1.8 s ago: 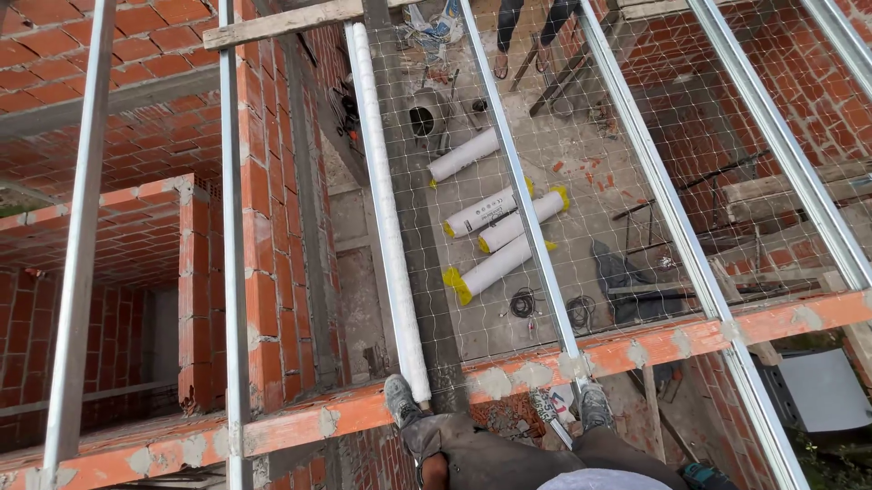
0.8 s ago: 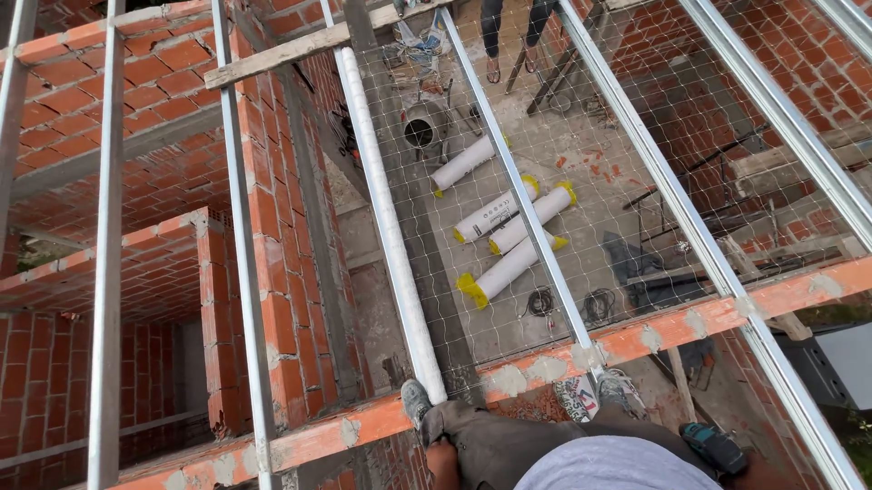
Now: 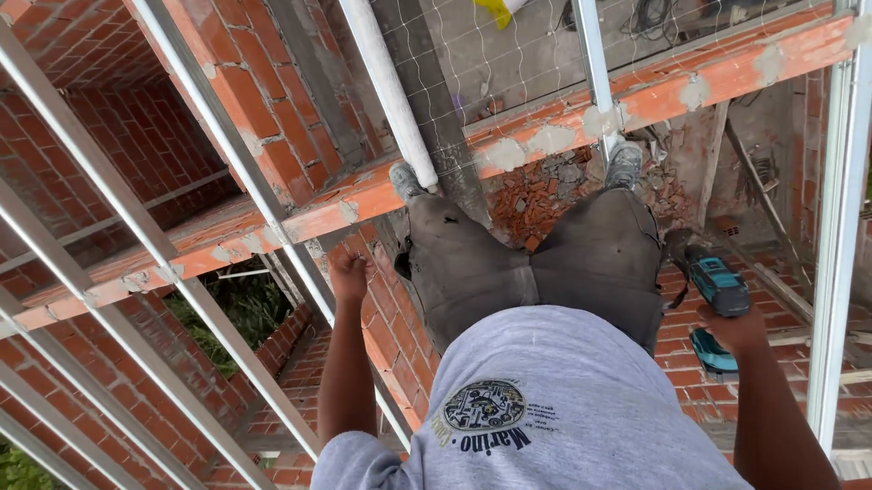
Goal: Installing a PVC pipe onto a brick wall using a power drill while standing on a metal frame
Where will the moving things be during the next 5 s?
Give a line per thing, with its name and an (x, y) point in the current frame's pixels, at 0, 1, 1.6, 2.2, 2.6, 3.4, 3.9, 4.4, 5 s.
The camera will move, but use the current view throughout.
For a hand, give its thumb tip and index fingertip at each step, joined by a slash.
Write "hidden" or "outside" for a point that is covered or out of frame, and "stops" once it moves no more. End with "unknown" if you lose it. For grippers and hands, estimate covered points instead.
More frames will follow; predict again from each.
teal and black cordless drill: (717, 286) (852, 231) (833, 280) (838, 264) (846, 263) (645, 249) (645, 254) (643, 250) (640, 231)
white string netting: (531, 48) (531, 48) (531, 48) (531, 48) (531, 48) (531, 48) (525, 60) (514, 64) (525, 61)
left hand: (359, 259)/(368, 258) (451, 287)/(455, 295) (466, 262)/(467, 259) (504, 254)/(508, 249) (515, 227)/(521, 231) (577, 129)/(571, 117) (548, 140)/(540, 143) (546, 143)/(538, 146) (541, 139)/(533, 143)
right hand: (701, 309)/(703, 304) (830, 252)/(839, 256) (812, 301)/(821, 292) (820, 293)/(831, 281) (830, 281)/(852, 272) (656, 250)/(657, 228) (660, 254)/(658, 233) (654, 250)/(655, 231) (649, 227)/(653, 215)

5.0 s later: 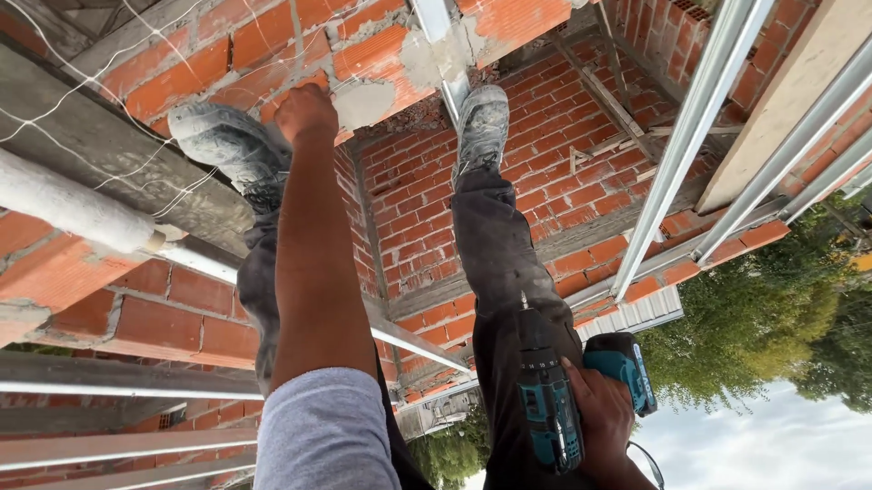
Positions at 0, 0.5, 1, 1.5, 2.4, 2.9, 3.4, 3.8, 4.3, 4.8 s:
teal and black cordless drill: (552, 406) (554, 407) (551, 398) (546, 401) (543, 398) (533, 396) (522, 399) (516, 396) (529, 272) (408, 101)
white string netting: (157, 82) (148, 88) (113, 104) (92, 120) (80, 126) (75, 128) (70, 136) (88, 145) (96, 146) (97, 154)
left hand: (323, 92)/(309, 97) (317, 104)/(304, 105) (301, 97)/(310, 96) (278, 86)/(269, 79) (258, 76)/(247, 66) (247, 63)/(228, 50) (243, 85)/(232, 83) (227, 120)/(231, 124) (222, 137)/(226, 137) (213, 141)/(220, 138)
right hand: (561, 386)/(564, 360) (557, 391)/(565, 361) (567, 384)/(562, 353) (549, 390)/(560, 358) (546, 403)/(556, 358) (533, 426)/(544, 357) (519, 416)/(532, 357) (523, 389)/(528, 357) (545, 277)/(534, 252) (404, 131)/(418, 114)

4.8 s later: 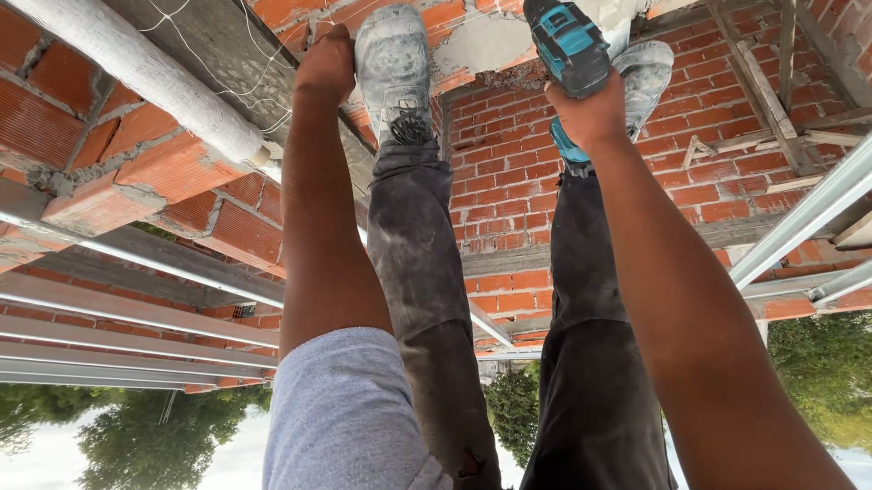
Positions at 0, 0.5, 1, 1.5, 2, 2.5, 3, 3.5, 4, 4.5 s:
teal and black cordless drill: (567, 48) (600, 61) (580, 90) (611, 64) (619, 159) (593, 194) (580, 179) (575, 185) stops
white string netting: (232, 54) (247, 42) (244, 35) (244, 32) outside outside outside outside outside outside
left hand: (338, 60)/(346, 58) (355, 76)/(355, 74) (360, 77)/(359, 73) (362, 85)/(361, 81) (371, 59)/(377, 44) (530, 54)/(537, 54) (538, 51)/(537, 45) outside outside outside
right hand: (551, 83)/(573, 65) (577, 101)/(612, 79) (562, 124)/(588, 100) (580, 100)/(622, 68) (576, 182)/(580, 192) (557, 203)/(555, 209) (546, 191)/(546, 202) (539, 202)/(538, 210) (540, 205)/(538, 206) (537, 201)/(541, 193)

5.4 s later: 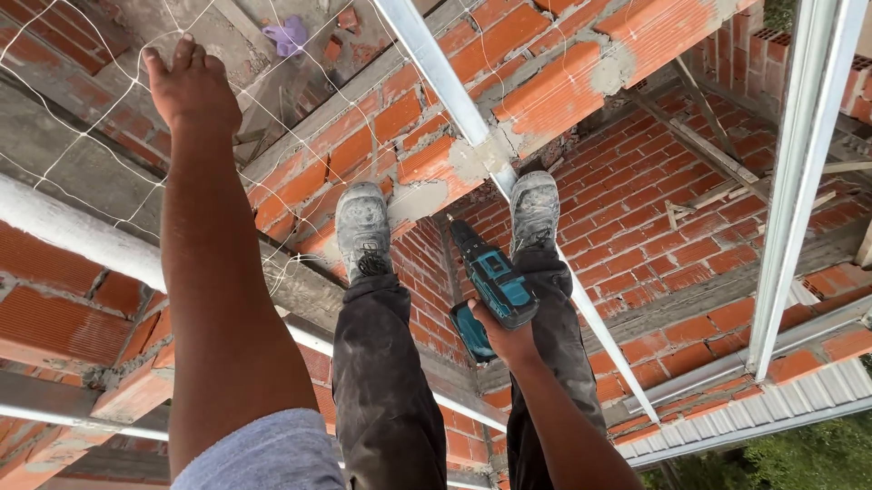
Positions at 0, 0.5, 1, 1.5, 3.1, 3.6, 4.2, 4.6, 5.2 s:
teal and black cordless drill: (495, 284) (487, 286) (490, 275) (494, 270) (543, 252) (534, 249) (529, 241) (521, 211) (519, 198)
white string netting: (252, 95) (250, 88) (236, 108) (242, 105) (255, 207) stops
small metal screw: hidden hidden hidden hidden (500, 183) (492, 179) (490, 174) (491, 155) (490, 144)
left hand: (221, 89)/(210, 54) (210, 103)/(196, 65) (207, 107)/(193, 74) (198, 117)/(188, 84) (499, 171)/(509, 167) (491, 179)/(502, 176) (490, 177)/(506, 178) (491, 158)/(505, 151) (491, 155)/(499, 146)
right hand: (471, 306)/(477, 287) (463, 306)/(466, 285) (468, 298)/(471, 298) (468, 293)/(470, 292) (560, 258)/(547, 239) (529, 267)/(537, 238) (530, 258)/(535, 247) (523, 226)/(532, 206) (526, 217)/(534, 201)

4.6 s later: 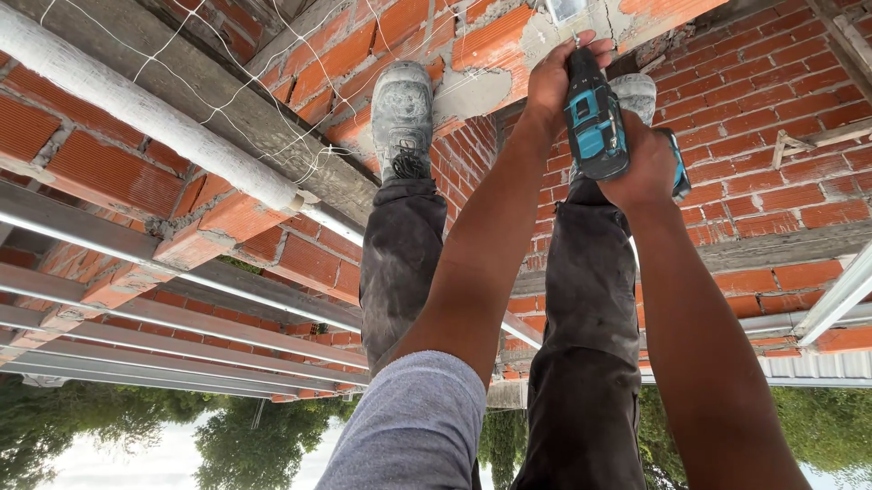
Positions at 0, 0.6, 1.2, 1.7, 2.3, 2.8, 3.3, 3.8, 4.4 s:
teal and black cordless drill: (595, 122) (598, 105) (600, 95) (598, 97) (592, 97) (595, 91) (603, 89) stops
small metal screw: (575, 35) (577, 19) (575, 14) (576, 19) (575, 18) hidden hidden hidden hidden
left hand: (573, 41)/(595, 32) (575, 36)/(589, 24) (570, 32)/(589, 20) (572, 36)/(587, 23) (570, 34)/(586, 26) (621, 74)/(579, 66) (621, 81)/(602, 59) stops
right hand: (591, 144)/(612, 119) (599, 132)/(617, 112) (598, 128)/(618, 98) (596, 129)/(617, 107) (590, 132)/(614, 110) (591, 132)/(613, 91) (609, 132)/(623, 102) stops

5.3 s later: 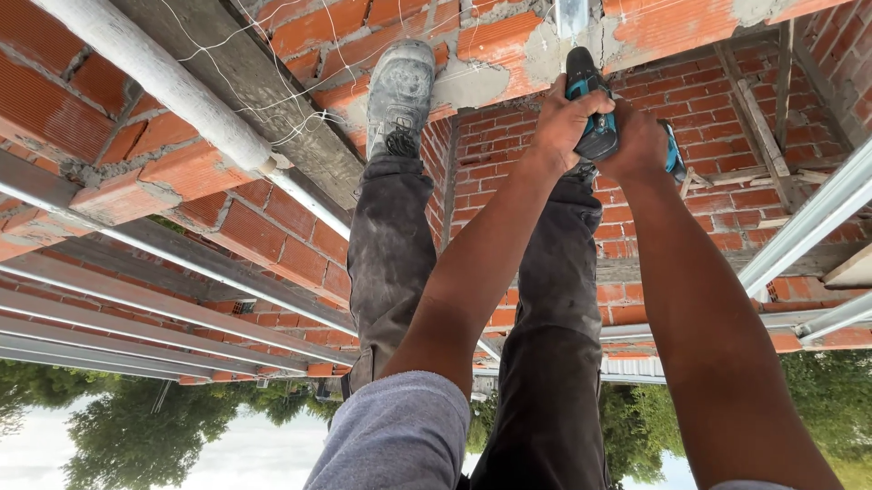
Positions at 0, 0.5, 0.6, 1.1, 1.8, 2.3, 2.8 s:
teal and black cordless drill: (590, 105) (597, 112) (594, 104) (596, 114) (600, 174) (598, 172) (594, 241)
left hand: (613, 105)/(596, 82) (615, 104)/(602, 86) (614, 104)/(601, 88) (613, 104)/(601, 86) (571, 86)/(551, 88) (558, 73)/(558, 83) (567, 137)/(576, 136)
right hand: (594, 149)/(603, 123) (597, 146)/(605, 125) (596, 146)/(605, 124) (597, 151)/(602, 127) (609, 176)/(612, 166) (584, 192)/(596, 181) (584, 258)/(590, 247)

